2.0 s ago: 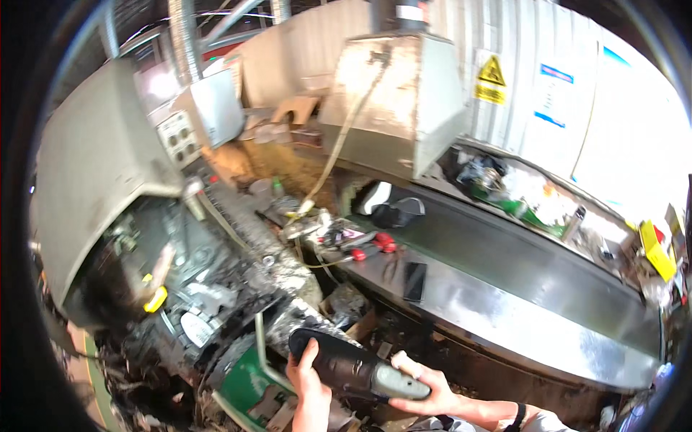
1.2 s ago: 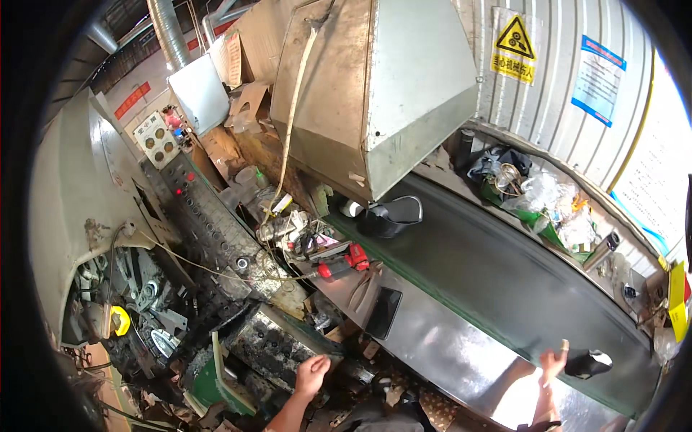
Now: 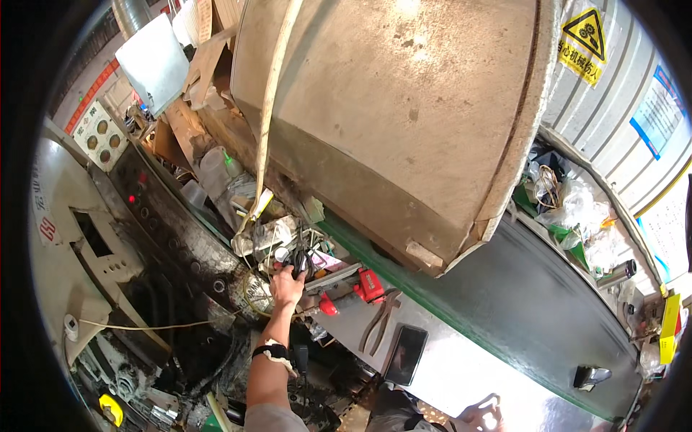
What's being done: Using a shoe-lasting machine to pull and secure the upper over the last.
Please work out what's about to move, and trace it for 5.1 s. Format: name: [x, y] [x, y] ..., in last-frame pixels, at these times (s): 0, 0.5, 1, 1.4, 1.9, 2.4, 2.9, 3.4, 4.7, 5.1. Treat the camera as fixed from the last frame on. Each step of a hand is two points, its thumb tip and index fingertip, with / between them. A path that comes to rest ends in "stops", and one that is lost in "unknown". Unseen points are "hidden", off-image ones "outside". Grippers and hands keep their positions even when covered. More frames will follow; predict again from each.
left hand: [303, 274]/[292, 269] [278, 270]/[276, 269] [287, 273]/[282, 265] [304, 254]/[300, 258] [298, 256]/[297, 247] [300, 246]/[295, 242] [308, 264]/[301, 263] outside outside outside
right hand: [475, 411]/[481, 399] [476, 415]/[485, 402] [471, 406]/[480, 393] [471, 404]/[480, 390] [470, 407]/[480, 393] [473, 410]/[484, 395] [479, 406]/[490, 391] [390, 429]/[383, 414] [281, 376]/[282, 367] [283, 381]/[274, 363]

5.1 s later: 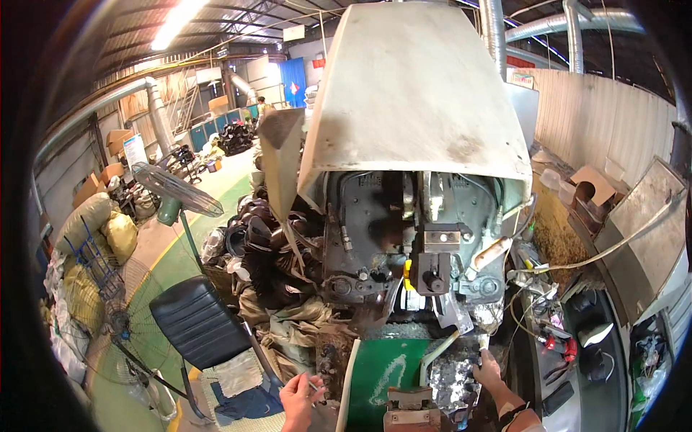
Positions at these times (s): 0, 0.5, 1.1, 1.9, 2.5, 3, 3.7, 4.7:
small metal hex key: [313, 386] [357, 332] [365, 311] [363, 298] [365, 300] [371, 301] [363, 303] [354, 300]
left hand: [304, 375]/[309, 375] [357, 339]/[358, 334] [368, 318]/[366, 312] [364, 304]/[359, 299] [367, 305]/[362, 305] [372, 305]/[368, 304] [364, 305]/[363, 301] [355, 303]/[353, 298]
right hand: [474, 365]/[483, 350] [468, 375]/[481, 358] [467, 373]/[481, 355] [454, 380]/[458, 380] stops

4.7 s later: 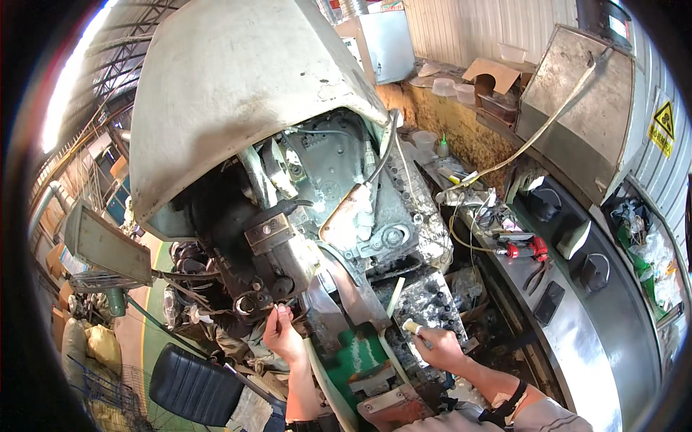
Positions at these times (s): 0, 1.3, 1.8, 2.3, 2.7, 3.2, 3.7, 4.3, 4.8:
left hand: [279, 310]/[277, 305] [289, 308]/[282, 302] [292, 305]/[287, 299] [283, 307]/[281, 301] [283, 308]/[281, 302] [289, 309]/[288, 301] [294, 308]/[284, 300] [287, 311]/[285, 301] [282, 311]/[279, 306]

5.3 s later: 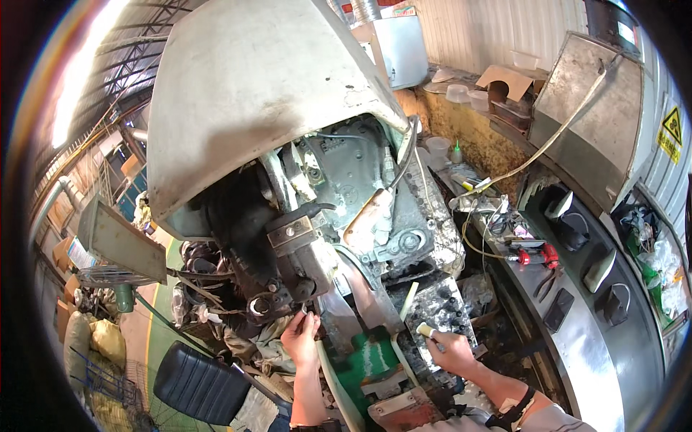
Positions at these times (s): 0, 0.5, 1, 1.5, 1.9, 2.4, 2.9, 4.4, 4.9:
small metal hex key: [305, 310] [309, 308] [310, 306] [307, 308] [306, 308] [307, 307] [305, 316] [308, 310] [319, 331]
left hand: [308, 315]/[304, 311] [311, 313]/[308, 307] [310, 311]/[308, 308] [311, 309]/[311, 310] [309, 311]/[307, 310] [308, 313]/[304, 312] [309, 323]/[308, 322] [302, 315]/[314, 319] [312, 336]/[322, 345]
right hand: [430, 342]/[432, 340] [430, 341]/[434, 341] [430, 341]/[434, 341] [430, 342]/[435, 342] [430, 342]/[435, 342] [430, 343]/[433, 341] [431, 343]/[434, 341] [432, 340]/[434, 337] [549, 368]/[552, 361]

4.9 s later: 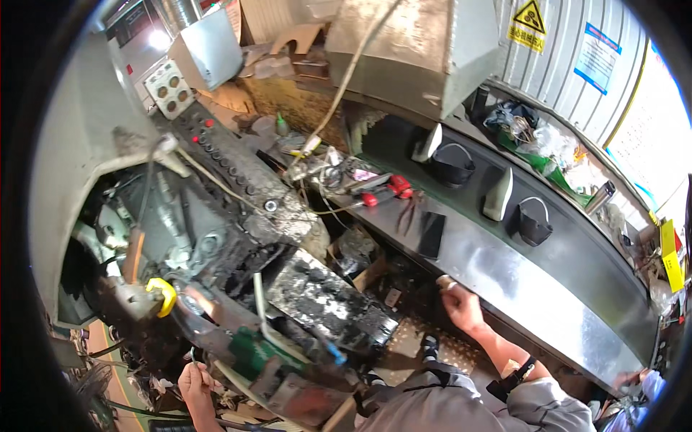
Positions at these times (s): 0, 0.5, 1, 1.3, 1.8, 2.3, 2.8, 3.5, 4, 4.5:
small metal hex key: [195, 355] [375, 316] [309, 285] [306, 290] [360, 204] hidden hidden hidden hidden hidden
black leather shoe upper: [533, 225] [533, 225] [539, 227] [546, 253] [545, 262] [541, 294] [541, 289] [530, 287] [577, 261] [579, 257]
green shoe last with white insole: [498, 195] [498, 195] [498, 195] [498, 195] [498, 195] [498, 195] [530, 208] [577, 227] stops
left hand: [191, 362]/[204, 367] [375, 323]/[377, 322] [313, 288]/[316, 292] [310, 293]/[313, 299] [356, 209]/[355, 209] [486, 212]/[478, 197] [496, 242]/[508, 222] [521, 248]/[520, 265] [556, 277]/[551, 261] [555, 259]/[555, 252]
right hand: [448, 298]/[448, 290] [534, 245]/[551, 252] [546, 238]/[545, 237] [564, 264]/[557, 260] [558, 282]/[552, 280] [551, 335]/[546, 333] [542, 334]/[537, 327] [508, 344]/[515, 333] [570, 322]/[569, 310] [586, 315]/[579, 303]

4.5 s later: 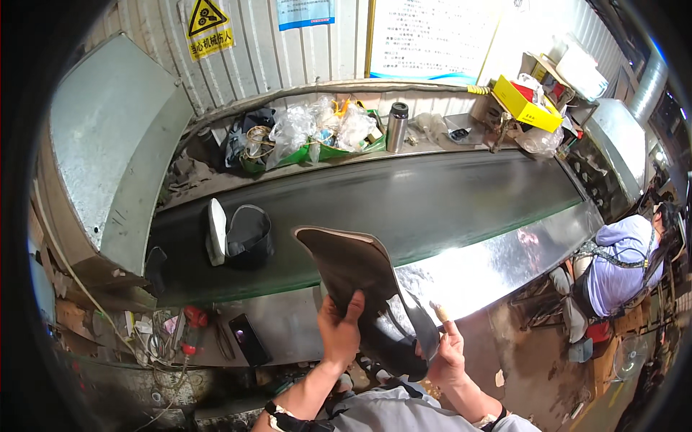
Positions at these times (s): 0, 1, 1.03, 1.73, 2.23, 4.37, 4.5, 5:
black leather shoe upper: [373, 302] [351, 317] [352, 317] [337, 346] outside outside outside outside
green shoe last with white insole: [322, 297] [358, 325] [359, 326] [352, 358] outside outside stops
left hand: [359, 295]/[354, 285] [325, 275]/[320, 277] [325, 275]/[320, 278] [308, 311]/[302, 318] outside outside stops
right hand: [447, 335]/[435, 302] [367, 364]/[383, 333] [367, 365]/[383, 332] [381, 381]/[380, 336] outside outside outside outside

